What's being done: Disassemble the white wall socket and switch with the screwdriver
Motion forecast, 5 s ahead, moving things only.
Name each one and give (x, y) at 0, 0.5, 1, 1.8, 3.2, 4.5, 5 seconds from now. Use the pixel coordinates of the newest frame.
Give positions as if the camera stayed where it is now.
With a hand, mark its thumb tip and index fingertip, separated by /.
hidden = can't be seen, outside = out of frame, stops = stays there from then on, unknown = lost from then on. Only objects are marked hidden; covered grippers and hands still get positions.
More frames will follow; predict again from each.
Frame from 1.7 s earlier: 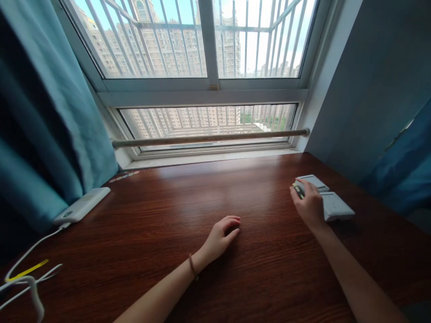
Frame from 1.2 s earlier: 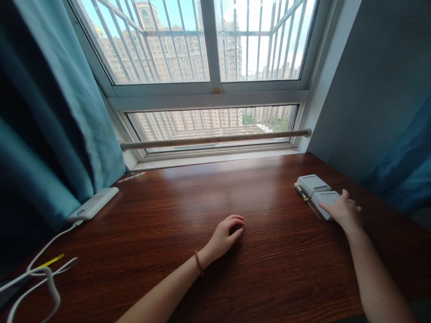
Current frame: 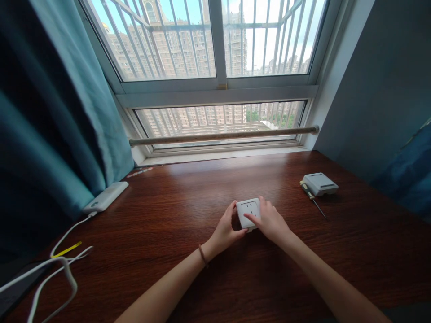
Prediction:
white wall socket box: (249, 214) (250, 213) (248, 213) (239, 219) (241, 214) stops
white square socket cover frame: (249, 212) (250, 211) (247, 210) (245, 202) (272, 190) stops
yellow and black screwdriver: (311, 196) (311, 196) (311, 196) (311, 196) (311, 196) (304, 189) (284, 175)
left hand: (247, 231)/(237, 201) (245, 228)/(236, 200) (242, 228)/(233, 197) (246, 235)/(228, 195) (242, 226)/(236, 202) stops
right hand: (247, 213)/(258, 197) (263, 217)/(262, 201) (259, 224)/(260, 203) (260, 219)/(252, 213) (279, 197)/(275, 197) (304, 193)/(306, 191) (290, 175)/(291, 170)

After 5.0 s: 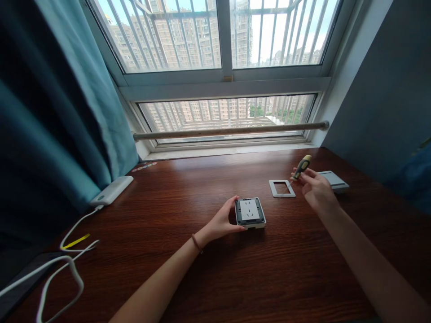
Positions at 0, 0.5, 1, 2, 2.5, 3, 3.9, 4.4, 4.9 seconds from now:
yellow and black screwdriver: (298, 173) (259, 181) (254, 187) hidden hidden (272, 191) (247, 189) (250, 188) (253, 188)
right hand: (299, 173)/(300, 168) (257, 181)/(260, 172) (254, 187)/(257, 179) unknown

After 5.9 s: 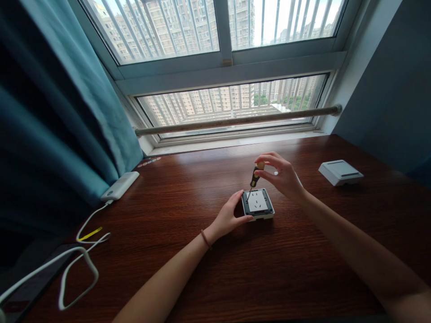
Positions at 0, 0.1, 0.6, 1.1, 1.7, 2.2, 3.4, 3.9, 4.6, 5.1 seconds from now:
yellow and black screwdriver: (255, 180) (255, 180) (254, 180) (254, 180) (254, 178) (253, 178) (253, 177) (246, 177) (238, 176) (239, 177)
right hand: (257, 171)/(255, 163) (257, 169)/(256, 162) (257, 171)/(254, 159) (256, 172)/(253, 163) (259, 171)/(253, 158) (258, 170)/(252, 157) (258, 170)/(255, 155) (257, 182)/(255, 164) (257, 210)/(255, 185) (257, 208)/(255, 186)

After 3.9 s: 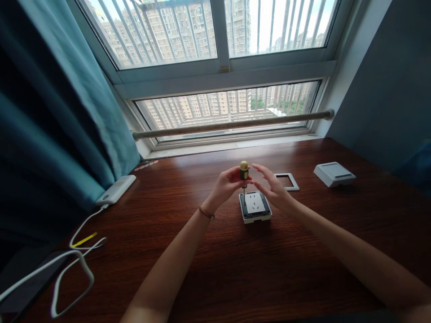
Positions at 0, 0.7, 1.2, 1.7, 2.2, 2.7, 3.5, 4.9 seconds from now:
yellow and black screwdriver: (244, 179) (236, 178) (237, 179) (236, 179) (236, 179) (237, 179) (235, 179) (233, 178)
left hand: (252, 182)/(252, 169) (242, 182)/(240, 167) (243, 183)/(241, 167) (242, 181)/(239, 167) (243, 184)/(240, 165) (245, 185)/(241, 166) (246, 184)/(238, 167) (244, 183)/(235, 166)
right hand: (255, 183)/(252, 166) (255, 211)/(252, 187) (255, 210)/(253, 188) unknown

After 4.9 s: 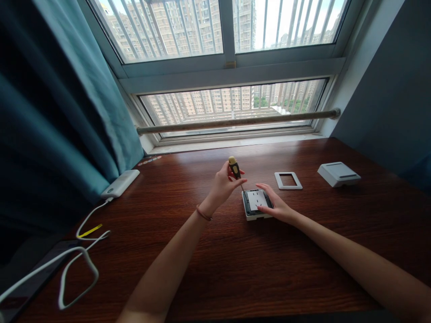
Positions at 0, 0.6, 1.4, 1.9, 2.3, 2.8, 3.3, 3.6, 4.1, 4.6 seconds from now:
yellow and black screwdriver: (237, 175) (241, 176) (240, 175) (241, 177) (229, 173) (236, 208) (236, 208) (237, 207) (236, 206) (235, 203)
left hand: (248, 180)/(239, 163) (250, 182)/(245, 165) (250, 185)/(244, 165) (249, 186)/(246, 166) (239, 169)/(233, 166) (250, 204)/(245, 204) (250, 205)/(247, 203) (250, 204)/(247, 203) (250, 204)/(244, 203) (250, 201)/(245, 199)

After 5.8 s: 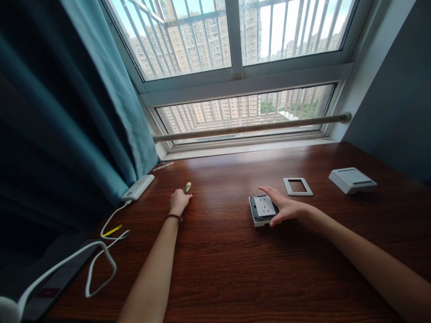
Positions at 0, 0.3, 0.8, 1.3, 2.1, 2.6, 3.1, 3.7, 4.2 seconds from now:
yellow and black screwdriver: (185, 192) (184, 192) (179, 184) (262, 186) (283, 179) (280, 181) (278, 185) (282, 181) (281, 180)
left hand: (192, 195)/(187, 196) (191, 195)/(186, 197) (187, 181)/(188, 184) (263, 196)/(265, 179) (265, 214)/(258, 190) stops
right hand: (271, 225)/(259, 188) (271, 222)/(260, 188) (268, 196)/(265, 180) (269, 177)/(266, 174) (287, 167)/(285, 168) (289, 174)/(275, 166) (276, 181)/(277, 174) (285, 169)/(282, 164) (285, 170)/(281, 161)

